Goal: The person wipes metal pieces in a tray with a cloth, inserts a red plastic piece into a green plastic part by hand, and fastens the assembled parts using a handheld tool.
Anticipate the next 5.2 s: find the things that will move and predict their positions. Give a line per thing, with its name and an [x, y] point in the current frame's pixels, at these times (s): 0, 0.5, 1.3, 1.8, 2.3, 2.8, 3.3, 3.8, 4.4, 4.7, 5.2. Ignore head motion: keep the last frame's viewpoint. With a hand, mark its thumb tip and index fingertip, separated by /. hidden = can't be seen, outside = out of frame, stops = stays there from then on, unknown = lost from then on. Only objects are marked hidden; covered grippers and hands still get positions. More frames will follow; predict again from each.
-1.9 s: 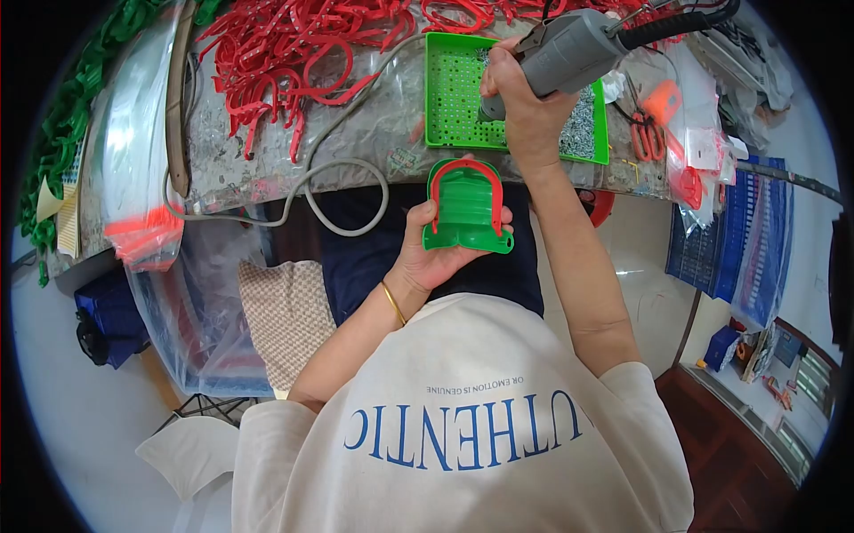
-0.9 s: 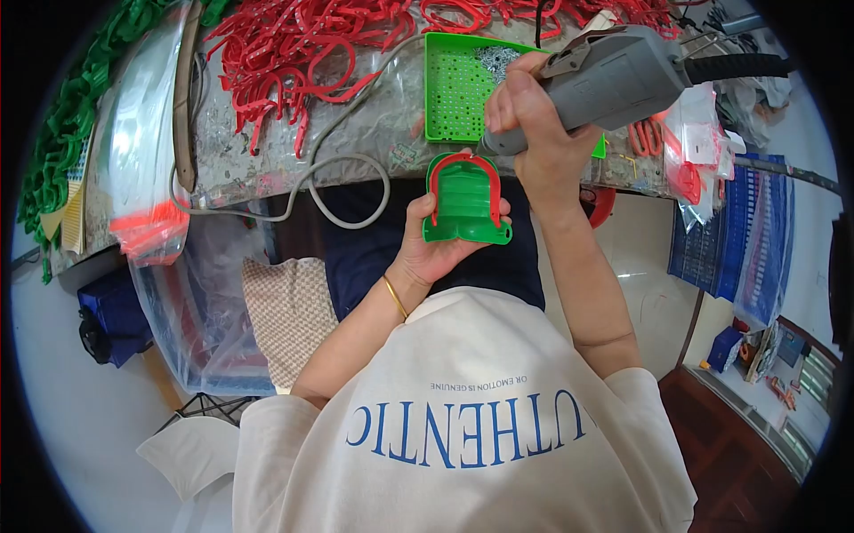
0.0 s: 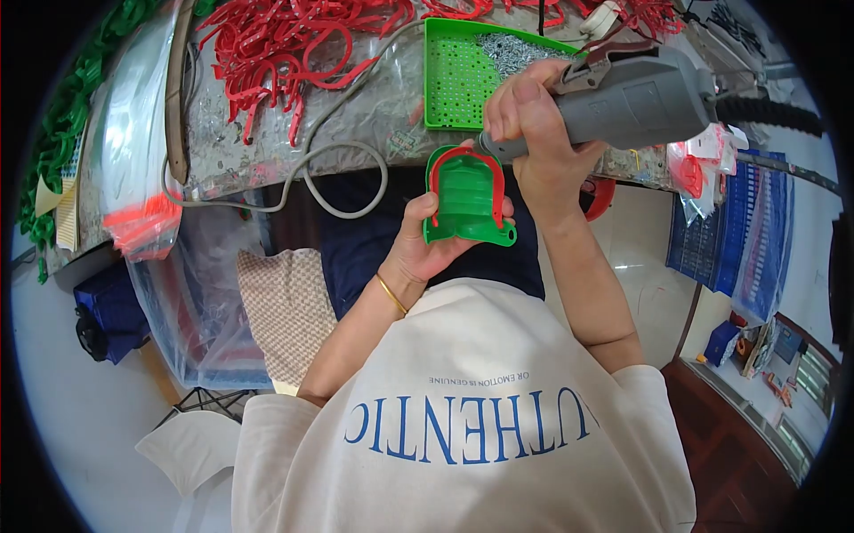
gray electric screwdriver: [607, 105] [595, 42] [547, 33] [633, 85] [621, 131] [622, 143] [651, 165] [580, 42] [570, 44] [612, 49] [568, 106]
red U-shaped plastic piece: [467, 152] [468, 148] [460, 145] [456, 142] [459, 144] [457, 144] [469, 148] [463, 150] [457, 148] [458, 145] [432, 168]
left hand: [431, 192]/[473, 150] [431, 187]/[475, 150] [413, 170]/[473, 155] [407, 168]/[479, 165] [411, 171]/[471, 157] [403, 173]/[467, 158] [415, 177]/[477, 167] [415, 178]/[472, 152] [410, 173]/[469, 151] [403, 165]/[481, 167] [412, 167]/[473, 162]
right hand: [512, 82]/[519, 99] [514, 29]/[521, 20] [477, 36]/[484, 33] [556, 65]/[553, 62] [535, 129]/[535, 133] [531, 137]/[535, 149] [554, 169]/[550, 152] [511, 31]/[520, 30] [504, 35]/[512, 33] [582, 40]/[573, 35] [447, 122]/[450, 115]

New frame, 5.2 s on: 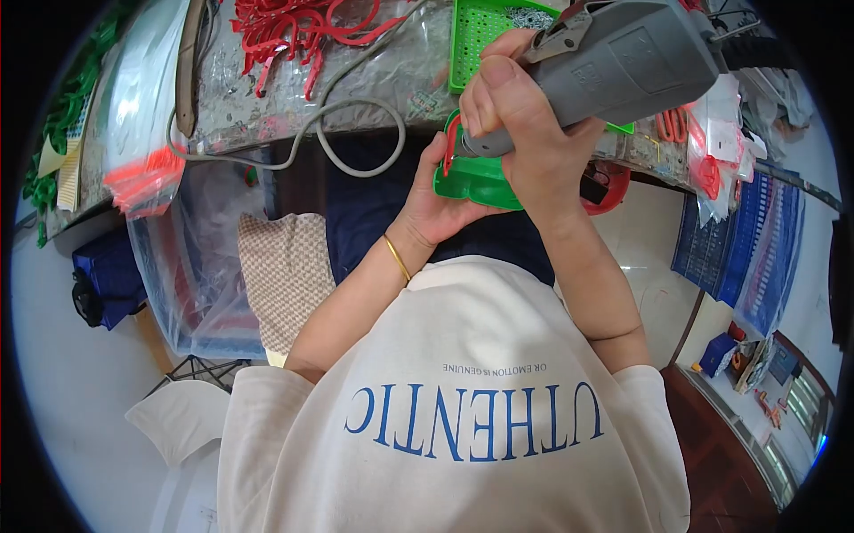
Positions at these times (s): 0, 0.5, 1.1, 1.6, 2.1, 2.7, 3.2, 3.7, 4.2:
gray electric screwdriver: [603, 77] [587, 88] [560, 87] [688, 57] hidden hidden hidden hidden hidden
green plastic jaw-shaped part: [478, 176] [474, 179] [473, 180] [475, 161] [312, 219] [249, 213] hidden hidden hidden
red U-shaped plastic piece: [454, 131] [452, 135] [451, 136] [476, 111] [305, 171] hidden hidden hidden hidden
green plastic jaw-shaped part: hidden hidden hidden hidden outside outside outside [326, 17] [280, 94]
left hand: [433, 126]/[496, 130] [435, 127]/[495, 130] [436, 129]/[493, 131] [433, 129]/[495, 130] [246, 231]/[321, 146] [215, 236]/[217, 232] [208, 227]/[192, 222] [218, 105]/[262, 45] [231, 139]/[254, 57]
right hand: [486, 63]/[488, 58] [483, 72]/[482, 71] [479, 84]/[479, 91] [563, 47]/[551, 23] unknown

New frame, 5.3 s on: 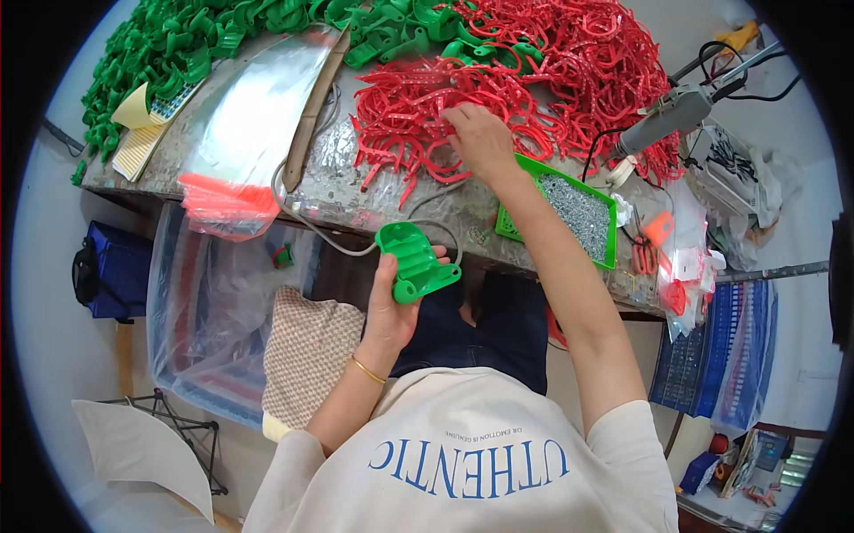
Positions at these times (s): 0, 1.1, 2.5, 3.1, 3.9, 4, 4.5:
green plastic jaw-shaped part: [415, 261] [462, 224] [504, 245] [505, 245] [509, 252] [509, 252] [503, 261]
red U-shaped plastic piece: hidden [466, 227] [506, 205] [513, 212] [515, 217] [514, 217] [509, 221]
left hand: [384, 253]/[419, 238] [430, 207]/[475, 197] [481, 228]/[504, 220] [497, 246]/[497, 213] [517, 266]/[496, 211] [518, 265]/[497, 211] [489, 243]/[514, 232]
right hand: [451, 132]/[451, 121] [474, 216]/[474, 200] [526, 221]/[528, 215] [528, 233]/[526, 229] [525, 235]/[526, 232] [525, 236]/[525, 233] [532, 245]/[531, 228]

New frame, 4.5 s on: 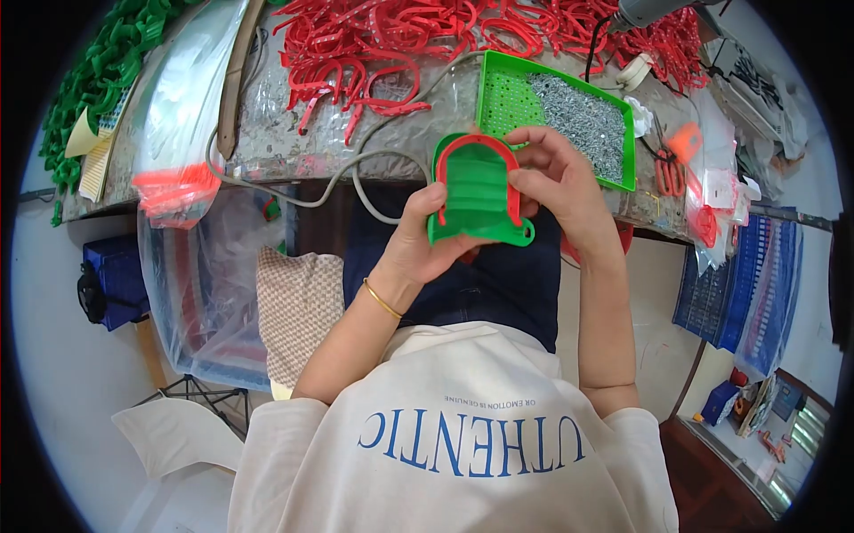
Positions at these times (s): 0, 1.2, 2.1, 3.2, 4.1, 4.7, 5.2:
gray electric screwdriver: [650, 9] [702, 60] [606, 69] [648, 95] [647, 120] [649, 86] [606, 78]
green plastic jaw-shaped part: [476, 195] [511, 222] [509, 213] hidden [507, 212] [507, 214] [500, 208]
red U-shaped plastic piece: [476, 140] [518, 176] [516, 170] hidden [513, 168] [514, 170] [507, 167]
left hand: [443, 178]/[489, 153] [481, 204]/[535, 204] [478, 190]/[529, 195] unknown
right hand: [513, 170]/[511, 146] [749, 82]/outside [550, 62]/[554, 59] [578, 72]/[581, 62] [562, 101]/[566, 106] [603, 75]/[606, 65] [555, 65]/[559, 65]

